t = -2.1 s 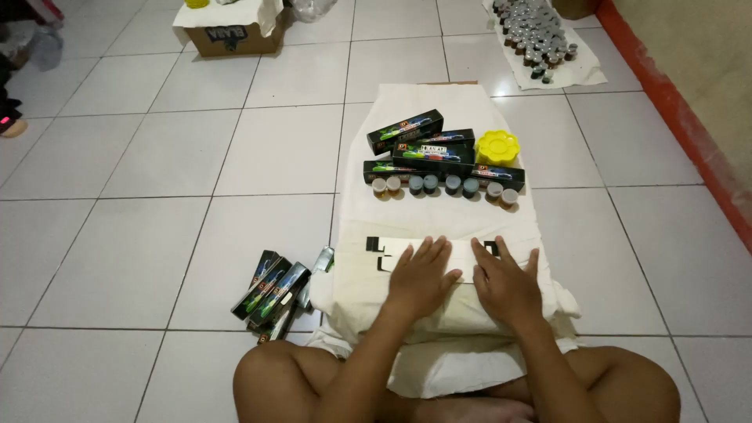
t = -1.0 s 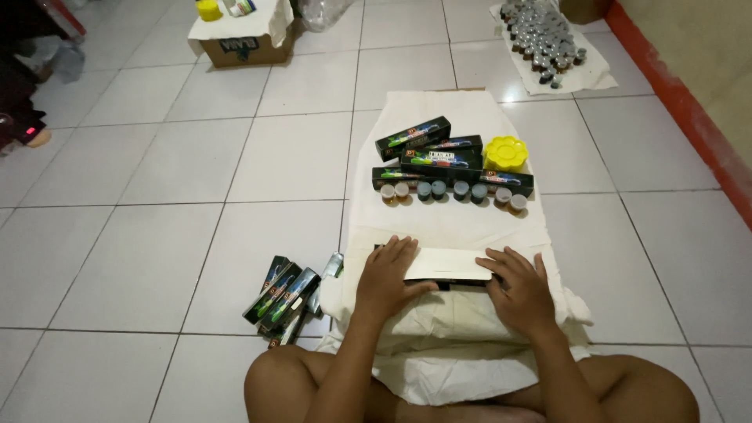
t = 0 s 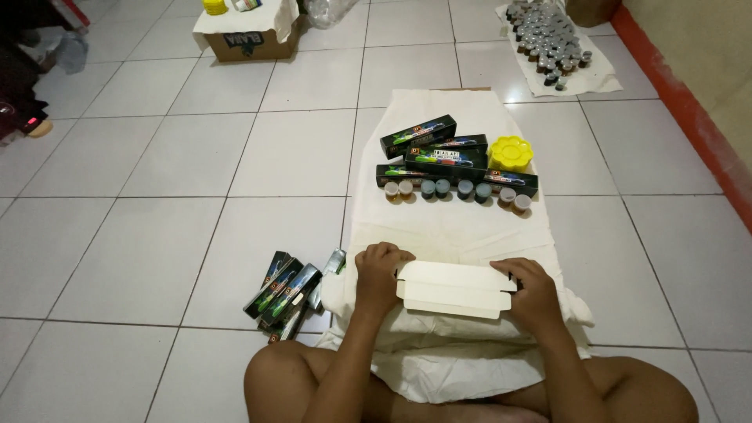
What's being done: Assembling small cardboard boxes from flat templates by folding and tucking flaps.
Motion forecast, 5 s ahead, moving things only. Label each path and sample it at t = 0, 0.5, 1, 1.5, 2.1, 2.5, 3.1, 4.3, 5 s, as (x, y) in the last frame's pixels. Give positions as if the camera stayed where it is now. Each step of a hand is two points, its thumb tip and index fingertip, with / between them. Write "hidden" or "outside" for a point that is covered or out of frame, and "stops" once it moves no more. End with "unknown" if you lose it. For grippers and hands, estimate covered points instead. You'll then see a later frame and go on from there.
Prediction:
flat black-and-white cardboard box template: (455, 288) (457, 291) (459, 277) (461, 274) (454, 279) (451, 274) (454, 269) (456, 281) (456, 272)
left hand: (415, 274)/(413, 259) (413, 277)/(418, 264) (399, 257)/(410, 242) (420, 270)/(422, 254) (419, 271)/(412, 246) (418, 273)/(414, 246) (426, 253)/(432, 253) (447, 286)/(443, 251) (454, 275)/(447, 251)
right hand: (488, 291)/(492, 267) (498, 295)/(493, 274) (510, 283)/(495, 261) (427, 274)/(430, 251) (483, 271)/(493, 249) (481, 269)/(481, 245) (478, 260)/(473, 256) (466, 296)/(467, 268) (463, 277)/(460, 260)

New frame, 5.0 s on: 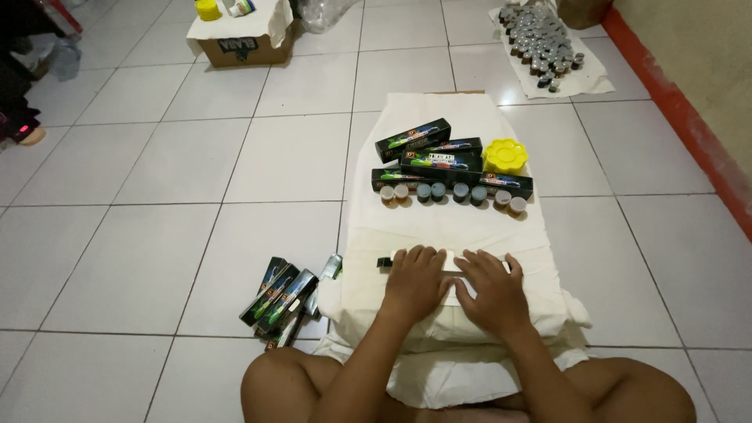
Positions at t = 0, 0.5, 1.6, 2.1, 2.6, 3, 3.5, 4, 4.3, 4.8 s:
left hand: (448, 278)/(442, 254) (446, 278)/(438, 255) (446, 277)/(428, 250) (425, 269)/(419, 254) (424, 273)/(424, 272) (429, 280)/(424, 279) (427, 281)/(422, 280) (481, 306)/(467, 269) (437, 286)/(438, 265) (434, 287)/(433, 267)
right hand: (458, 280)/(455, 264) (449, 277)/(447, 260) (483, 276)/(478, 256) (482, 273)/(476, 254) (479, 280)/(472, 274) (458, 292)/(450, 273) (480, 288)/(476, 263) (489, 292)/(479, 269) (481, 290)/(479, 267) (468, 292)/(470, 266)

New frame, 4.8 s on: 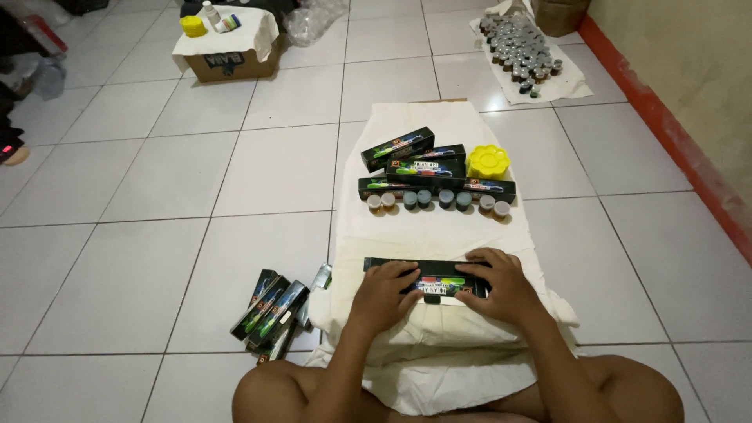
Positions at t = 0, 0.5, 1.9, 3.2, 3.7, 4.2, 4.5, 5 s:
flat black-and-white cardboard box template: (434, 281) (435, 281) (434, 271) stops
left hand: (421, 293)/(420, 274) (416, 279)/(411, 263) (419, 264)/(418, 253) (423, 273)/(420, 258) (427, 271)/(421, 259) (424, 261)/(416, 253) stops
right hand: (455, 297)/(456, 271) (463, 275)/(460, 259) (468, 275)/(464, 246) (443, 265)/(450, 245) (450, 265)/(463, 241) (454, 267)/(452, 245) (453, 275)/(432, 264) (455, 275)/(441, 265)

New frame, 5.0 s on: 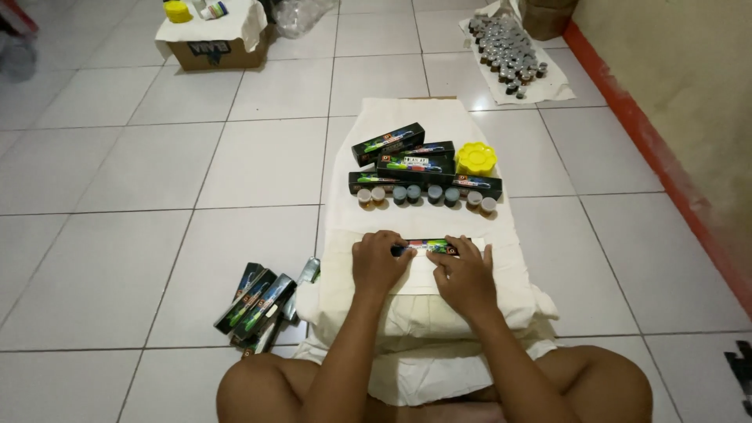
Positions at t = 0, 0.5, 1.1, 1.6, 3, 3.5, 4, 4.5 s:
left hand: (412, 252)/(406, 247) (412, 253)/(406, 247) (400, 262)/(398, 244) (406, 268)/(400, 248) (395, 262)/(394, 264) (437, 255)/(431, 244) (411, 285)/(398, 244) (410, 277)/(399, 245)
right hand: (442, 268)/(428, 258) (441, 266)/(446, 244) (439, 265)/(444, 241) (449, 266)/(442, 244) (451, 258)/(450, 242) (451, 260)/(448, 243) (450, 270)/(444, 243) (458, 267)/(447, 246)

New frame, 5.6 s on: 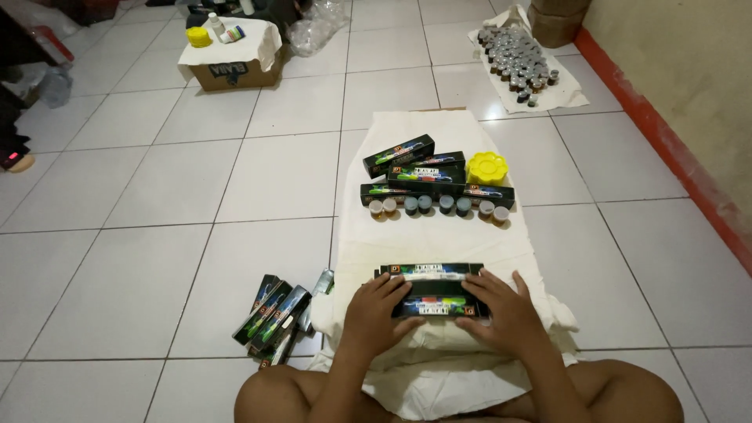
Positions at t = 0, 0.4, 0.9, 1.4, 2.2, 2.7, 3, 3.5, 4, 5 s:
flat black-and-white cardboard box template: (434, 290) (434, 264) (432, 266) stops
left hand: (424, 320)/(407, 285) (417, 270)/(418, 258) (416, 271)/(416, 259) (434, 261)/(424, 247) (422, 275)/(414, 248) (434, 297)/(413, 249) (435, 299)/(415, 247) (430, 284)/(414, 249) (424, 279)/(412, 249) (410, 265)/(411, 248)
right hand: (456, 324)/(464, 284) (440, 265)/(439, 250) (439, 272)/(438, 250) (436, 289)/(455, 249) (443, 288)/(457, 248) (448, 288)/(457, 247) (449, 287)/(458, 247) (447, 288)/(456, 250) (416, 268)/(419, 247) (464, 266)/(462, 247)

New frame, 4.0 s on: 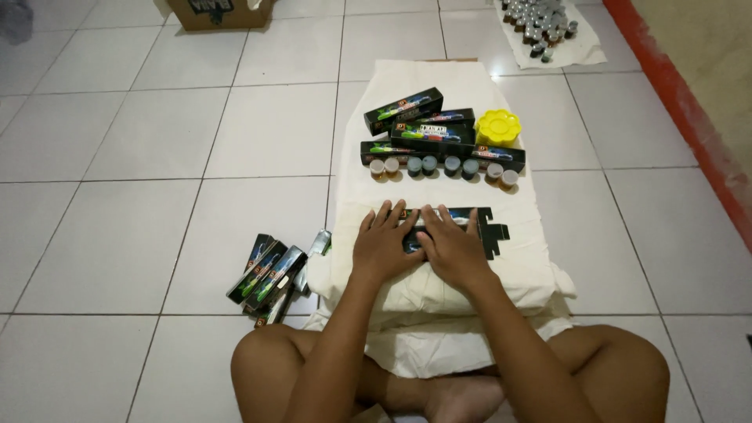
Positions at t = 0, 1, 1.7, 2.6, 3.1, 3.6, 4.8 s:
left hand: (428, 245)/(416, 213) (414, 229)/(415, 211) (406, 233)/(414, 220) (425, 243)/(423, 226) (435, 248)/(421, 237) (428, 246)/(427, 236) (429, 243)/(431, 226)
right hand: (420, 233)/(423, 211) (470, 232)/(469, 213) (475, 232)/(463, 221) (462, 247)/(460, 228) (456, 248)/(459, 237) (420, 252)/(424, 230) (469, 252)/(460, 228)

